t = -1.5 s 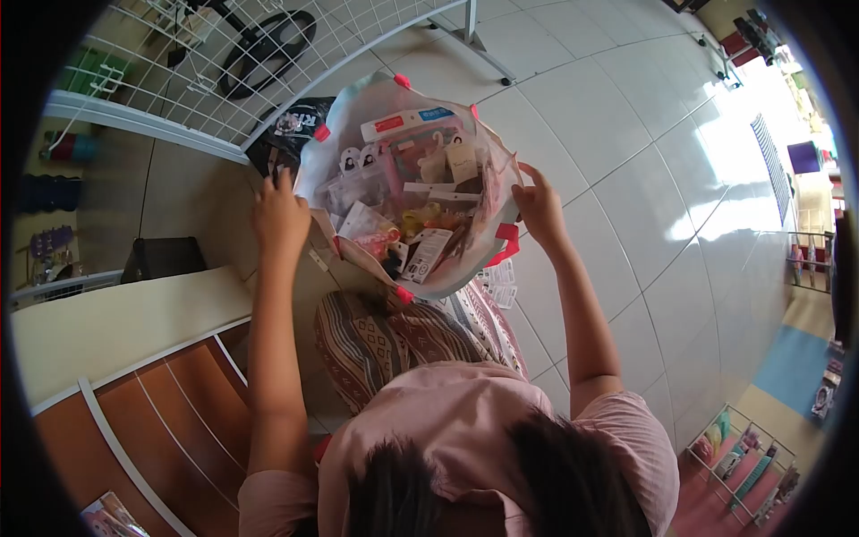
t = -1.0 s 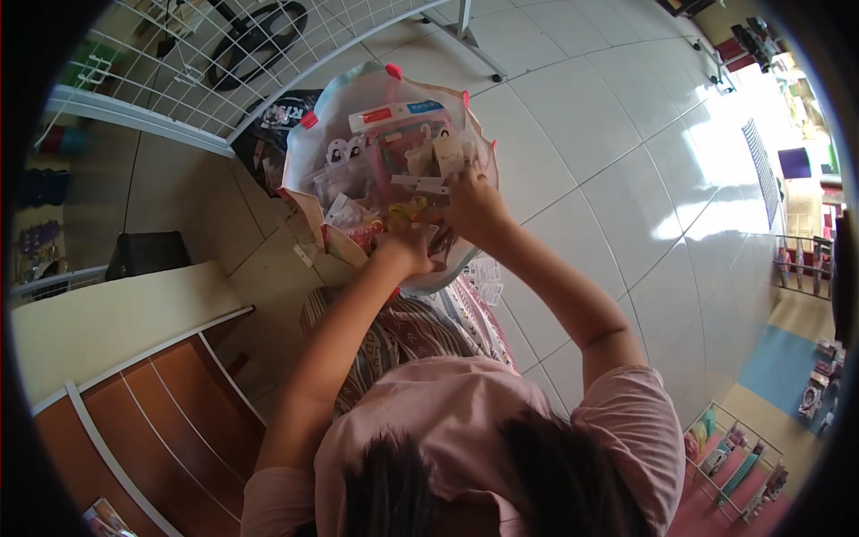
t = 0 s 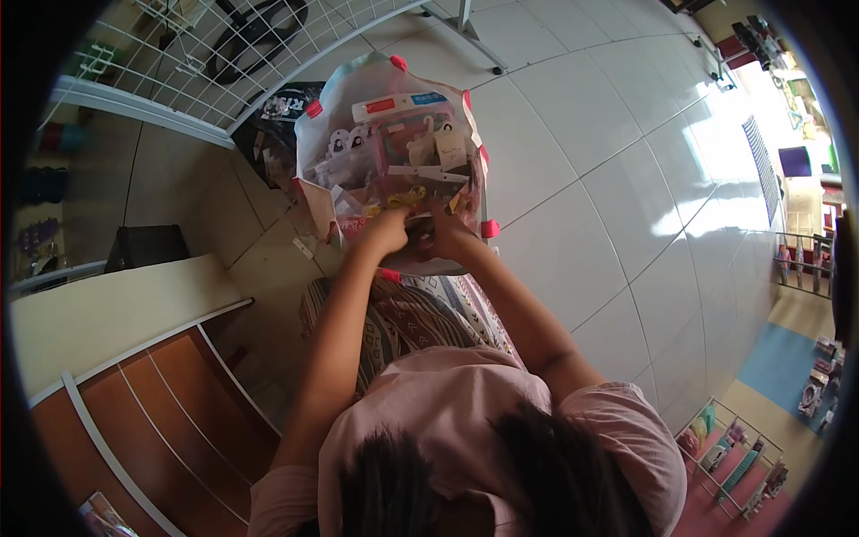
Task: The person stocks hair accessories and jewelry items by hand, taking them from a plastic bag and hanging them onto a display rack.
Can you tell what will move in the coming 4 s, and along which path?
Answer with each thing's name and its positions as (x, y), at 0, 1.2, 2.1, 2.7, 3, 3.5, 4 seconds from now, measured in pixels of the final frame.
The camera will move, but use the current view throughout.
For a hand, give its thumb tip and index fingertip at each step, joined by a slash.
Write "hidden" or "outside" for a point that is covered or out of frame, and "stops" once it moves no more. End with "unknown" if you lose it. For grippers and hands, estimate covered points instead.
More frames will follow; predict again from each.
yellow carded accessory packet: hidden (313, 208) (419, 284) (439, 287) (495, 268) (499, 262) (499, 262)
yellow carded accessory packet: hidden hidden (550, 206) (513, 246) (513, 240) (513, 240) hidden
left hand: (401, 230)/(408, 211) (326, 223)/(325, 192) (410, 308)/(416, 278) (455, 300)/(449, 257) (497, 297)/(493, 258) (385, 279)/(371, 265) (378, 297)/(369, 279)
right hand: (421, 257)/(431, 200) (441, 235)/(438, 207) (559, 219)/(550, 218) (531, 244)/(526, 257) (509, 275)/(494, 266) (511, 205)/(518, 193) (457, 194)/(451, 192)

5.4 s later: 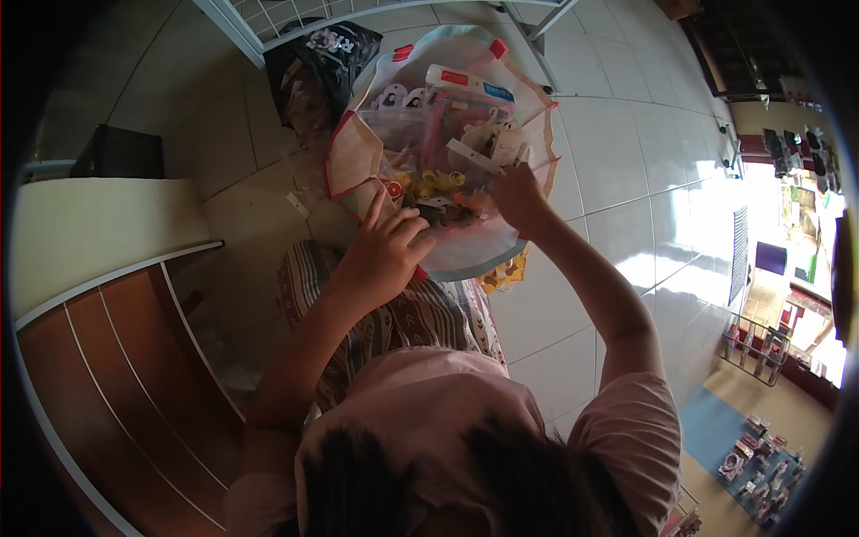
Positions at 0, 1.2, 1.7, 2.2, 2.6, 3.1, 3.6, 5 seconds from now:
plastic shopping bag with pink trim: (443, 154) (437, 148) (437, 148) (437, 148) (437, 148) (447, 132) (460, 132) (442, 102)
yellow carded accessory packet: (502, 275) (506, 262) (539, 217) (529, 236) (545, 189) hidden hidden hidden
yellow carded accessory packet: hidden (527, 260) (553, 221) (558, 153) (558, 153) hidden hidden hidden
small clear packets with white header cards: hidden (360, 270) (326, 250) (327, 228) (330, 234) hidden hidden (561, 242)
white carded accessory packets: hidden (498, 268) (531, 204) (562, 140) (562, 140) hidden hidden hidden
left hand: (415, 251)/(426, 237) (331, 281)/(335, 267) (302, 265)/(304, 254) (308, 231)/(322, 222) (295, 224)/(311, 219) (396, 157)/(370, 98) (385, 164)/(393, 111) (572, 103)/(607, 55)
right hand: (500, 198)/(498, 196) (470, 288)/(506, 256) (501, 227)/(539, 204) (524, 242)/(548, 246) (536, 197)/(552, 197) (524, 161)/(525, 161) (526, 139)/(531, 152) (700, 48)/outside

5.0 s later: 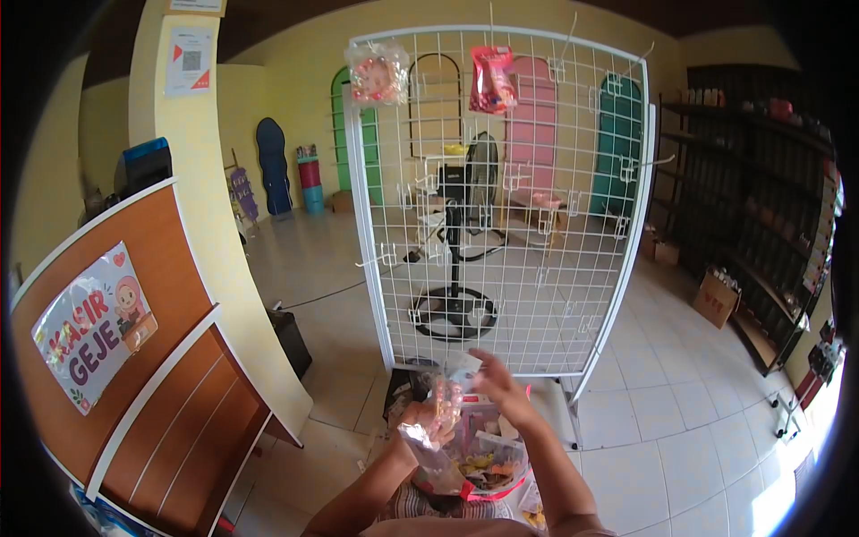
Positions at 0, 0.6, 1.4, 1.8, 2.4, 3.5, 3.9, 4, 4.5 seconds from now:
plastic shopping bag with pink trim: (481, 454) (481, 454) (481, 454) (481, 454) (481, 454) (481, 454) (483, 436) (484, 437) (503, 419)
clear packet with yellow flower clips: (438, 403) (356, 219) (374, 72) (380, 77) stops
clear packet with pink hair clips: (432, 413) (328, 341) (300, 319) (287, 236) (362, 67) hidden hidden hidden hidden
small clear packets with white header cards: (424, 446) (292, 401) (260, 367) (244, 309) (264, 316) hidden hidden hidden (443, 473)
left hand: (430, 406)/(449, 395) (306, 351)/(327, 335) (273, 320)/(290, 312) (261, 249)/(282, 239) (285, 259)/(310, 245) (382, 440)/(391, 448) (442, 469)/(420, 456) (446, 464)/(423, 449) (463, 433)/(448, 420)
right hand: (473, 384)/(470, 362) (352, 217)/(371, 198) (363, 58)/(386, 46) (281, 168)/(297, 153) (371, 31)/(385, 38) (499, 228)/(502, 223) (526, 472)/(537, 477) (526, 477)/(530, 482) (523, 481)/(520, 490)

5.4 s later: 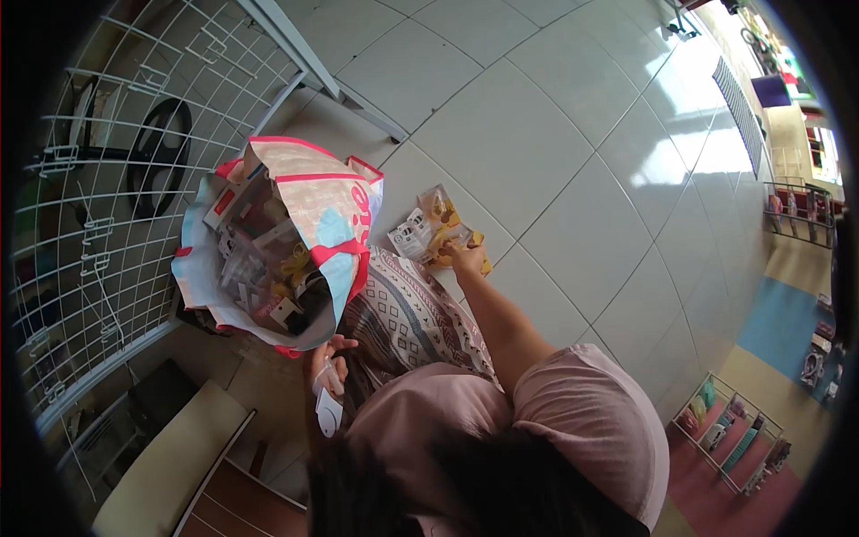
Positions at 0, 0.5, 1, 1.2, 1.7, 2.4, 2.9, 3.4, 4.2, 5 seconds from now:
yellow carded accessory packet: (448, 244) (417, 241) (311, 252) (251, 287) (263, 321) (120, 423) (74, 435) hidden hidden hidden
yellow carded accessory packet: (438, 208) (438, 208) (438, 207) (440, 205) (327, 246) hidden hidden hidden hidden hidden
small clear packets with white header cards: (327, 400) (291, 384) (247, 361) (224, 348) (275, 384) (230, 497) (178, 511) (151, 523) hidden (133, 529)
left hand: (318, 338)/(337, 338) (359, 315)/(349, 270) (282, 276)/(281, 256) (230, 315)/(234, 288) (244, 346)/(247, 301) (151, 471)/(127, 429) (104, 492)/(85, 449) unknown
right hand: (448, 244)/(467, 246) (432, 251)/(425, 245) (438, 194)/(460, 191) (433, 203)/(456, 205) (340, 262)/(296, 231) unknown

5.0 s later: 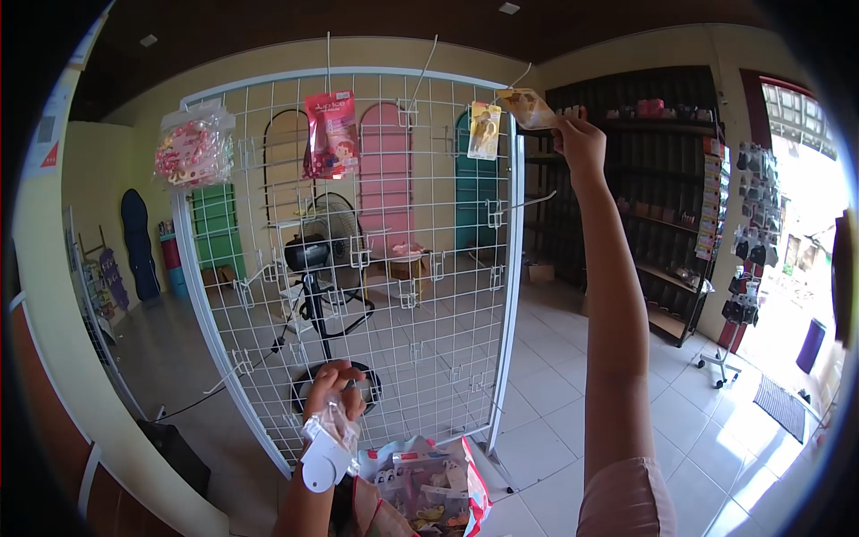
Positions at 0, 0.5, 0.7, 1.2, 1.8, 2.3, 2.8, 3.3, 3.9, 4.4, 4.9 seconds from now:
yellow carded accessory packet: (528, 109) (543, 84) (533, 93) (482, 133) stops
yellow carded accessory packet: outside outside outside outside outside outside outside (476, 492) (430, 444) (548, 127) (539, 85)
yellow carded accessory packet: hidden hidden hidden hidden outside outside outside (476, 484) (404, 428) (363, 429) (363, 437)
small clear packets with white header cards: (327, 452) (321, 468) (326, 473) (333, 498) outside outside outside (418, 526) (410, 519) (371, 521) (366, 529)
left hand: (326, 373)/(345, 363) (318, 398)/(336, 390) (323, 404)/(341, 397) (340, 444)/(352, 444) outside outside outside (446, 484)/(472, 490) (410, 449)/(409, 435) (364, 451)/(365, 430) (359, 459)/(364, 445)
right hand: (560, 121)/(551, 121) (572, 105)/(565, 103) (564, 110)/(558, 110) (574, 173)/(574, 172) outside outside outside (482, 502)/(473, 488) (456, 467)/(456, 468) (571, 163)/(570, 172) (561, 108)/(560, 115)

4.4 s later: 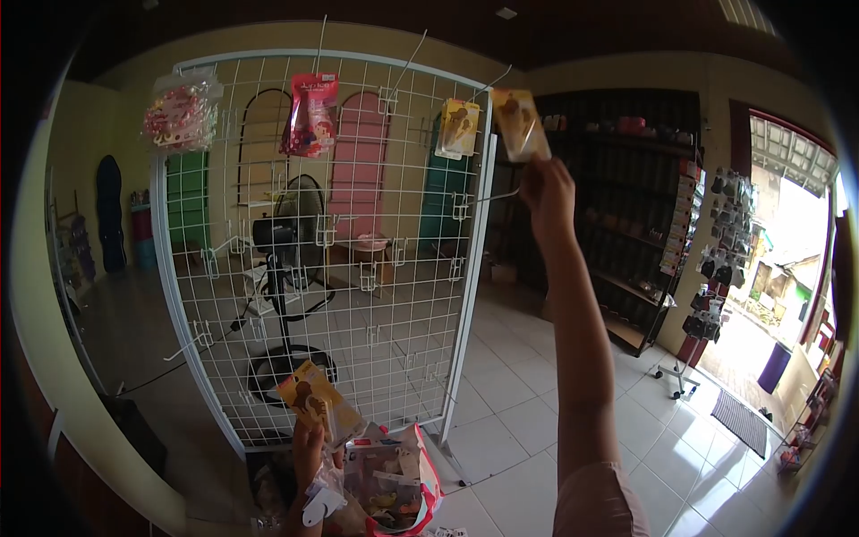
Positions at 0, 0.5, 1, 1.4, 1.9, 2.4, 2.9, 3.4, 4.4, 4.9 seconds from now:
yellow carded accessory packet: (519, 125) (517, 86) (455, 128) (455, 128) (455, 128) (455, 128) (455, 128) (455, 128) hidden hidden
yellow carded accessory packet: (317, 403) (317, 413) (335, 382) (345, 263) (372, 426) (381, 357) (520, 83) (514, 81) hidden hidden
small clear packets with white header cards: (322, 498) (318, 507) (323, 479) (334, 419) (375, 479) (352, 446) (285, 492) (286, 490) (319, 499) (327, 506)
left hand: (317, 424)/(319, 405) (312, 434)/(318, 421) (328, 404)/(330, 388) (343, 327)/(350, 312) (386, 433)/(382, 426) (365, 390)/(369, 384) (276, 445)/(293, 451) (266, 473)/(278, 471) (304, 502)/(299, 497) (320, 499)/(317, 496)
right hand: (537, 161)/(536, 169) (535, 110)/(533, 116) (472, 144)/(454, 168) (402, 266)/(400, 274) (384, 417)/(377, 420) (418, 356)/(417, 362) (536, 95)/(535, 91) (532, 99)/(528, 93) outside outside/(466, 533)

